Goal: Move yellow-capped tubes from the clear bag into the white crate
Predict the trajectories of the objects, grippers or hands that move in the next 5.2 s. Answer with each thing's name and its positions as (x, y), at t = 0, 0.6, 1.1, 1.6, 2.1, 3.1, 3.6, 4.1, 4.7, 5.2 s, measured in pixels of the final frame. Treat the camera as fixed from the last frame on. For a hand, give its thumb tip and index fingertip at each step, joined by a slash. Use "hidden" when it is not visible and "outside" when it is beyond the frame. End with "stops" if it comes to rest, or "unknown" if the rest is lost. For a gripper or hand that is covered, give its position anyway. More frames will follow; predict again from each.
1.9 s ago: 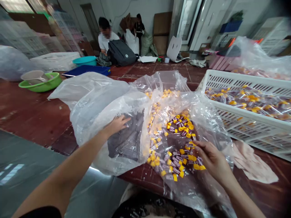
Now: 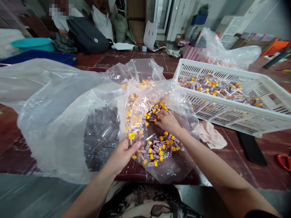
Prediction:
bunch of yellow-capped tubes: (132, 139) (135, 140) (132, 141) (129, 141) (133, 139) (151, 137) hidden hidden hidden hidden
left hand: (142, 143)/(142, 139) (145, 140)/(144, 134) (143, 140)/(141, 135) (141, 141)/(140, 136) (143, 141)/(142, 135) (165, 138)/(163, 139) (98, 129)/(111, 130) (109, 132)/(119, 137) (110, 138)/(120, 140) (98, 136)/(105, 134)
right hand: (154, 123)/(154, 117) (160, 119)/(158, 117) (156, 122)/(156, 118) (153, 121)/(152, 118) (154, 126)/(151, 122) (148, 154)/(147, 129) (211, 88)/(242, 63) (174, 130)/(167, 130) (168, 116)/(166, 116) (161, 123)/(160, 120)

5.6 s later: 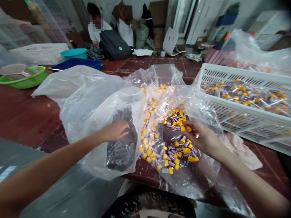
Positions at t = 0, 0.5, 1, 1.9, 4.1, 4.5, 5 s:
bunch of yellow-capped tubes: hidden (157, 137) (160, 137) (165, 142) hidden hidden hidden
bunch of yellow-capped tubes: hidden hidden hidden hidden (127, 128) (142, 133) (162, 130)
left hand: (128, 134)/(130, 131) (161, 141)/(162, 136) (171, 141)/(171, 133) (177, 144)/(173, 141) (134, 129)/(131, 125) (151, 133)/(147, 127) (171, 136)/(167, 131)
right hand: (184, 133)/(182, 126) (165, 139)/(159, 132) (176, 125)/(171, 117) (163, 161)/(162, 132) (172, 119)/(169, 118) (167, 117)/(165, 116) (173, 127)/(170, 119)

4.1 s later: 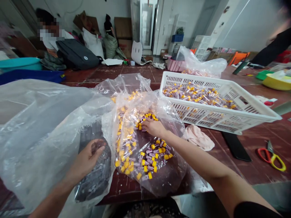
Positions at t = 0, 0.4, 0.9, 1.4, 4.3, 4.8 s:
bunch of yellow-capped tubes: (96, 147) (113, 148) (133, 140) (145, 145) hidden hidden
left hand: (105, 146)/(103, 142) (122, 146)/(120, 140) (141, 143)/(140, 139) (153, 146)/(153, 142) (100, 157)/(98, 151) (97, 153)/(96, 149)
right hand: (145, 125)/(143, 124) (141, 124)/(139, 124) (141, 135)/(138, 127) (144, 163)/(141, 137) unknown

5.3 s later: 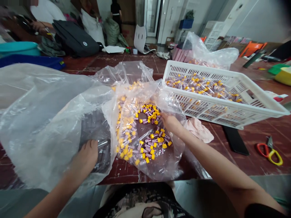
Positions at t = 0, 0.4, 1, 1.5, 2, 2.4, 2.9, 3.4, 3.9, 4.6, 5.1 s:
bunch of yellow-capped tubes: hidden (94, 145) (114, 138) (129, 133) (128, 133) (132, 132) (135, 133) (146, 131) hidden hidden hidden
left hand: (94, 149)/(96, 147) (96, 144)/(96, 137) (119, 141)/(122, 138) (134, 131)/(136, 132) (130, 135)/(131, 132) (133, 136)/(133, 133) (136, 137)/(136, 132) (152, 134)/(151, 136) (122, 124)/(124, 121) (103, 130)/(101, 126) (75, 141)/(79, 134)
right hand: (162, 118)/(160, 115) (154, 107)/(153, 104) (138, 120)/(137, 116) (129, 147)/(129, 125) (149, 110)/(150, 110) (147, 112)/(147, 112) (166, 126)/(163, 126) (148, 136)/(143, 123) unknown

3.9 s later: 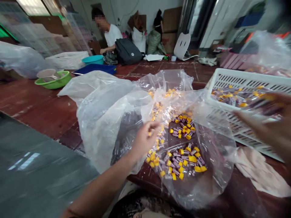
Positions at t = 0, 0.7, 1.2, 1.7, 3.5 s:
bunch of yellow-capped tubes: hidden hidden hidden (132, 131) (175, 131)
left hand: (159, 129)/(159, 126) (137, 128)/(135, 124) (117, 131)/(120, 126) (132, 135)/(133, 130) (178, 125)/(175, 123)

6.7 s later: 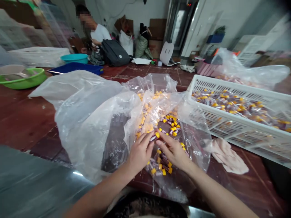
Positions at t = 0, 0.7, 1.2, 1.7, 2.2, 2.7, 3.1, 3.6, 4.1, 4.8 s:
bunch of yellow-capped tubes: hidden hidden (113, 132) (148, 134) (154, 139) (149, 141) (155, 138) (166, 140) hidden hidden
left hand: (157, 143)/(160, 132) (123, 121)/(120, 117) (121, 135)/(115, 129) (155, 138)/(156, 139) (159, 138)/(157, 137) (156, 144)/(154, 140) (164, 143)/(160, 144) (167, 143)/(166, 140) (125, 131)/(126, 128) (153, 142)/(154, 138)
right hand: (159, 143)/(155, 133) (182, 128)/(177, 128) unknown

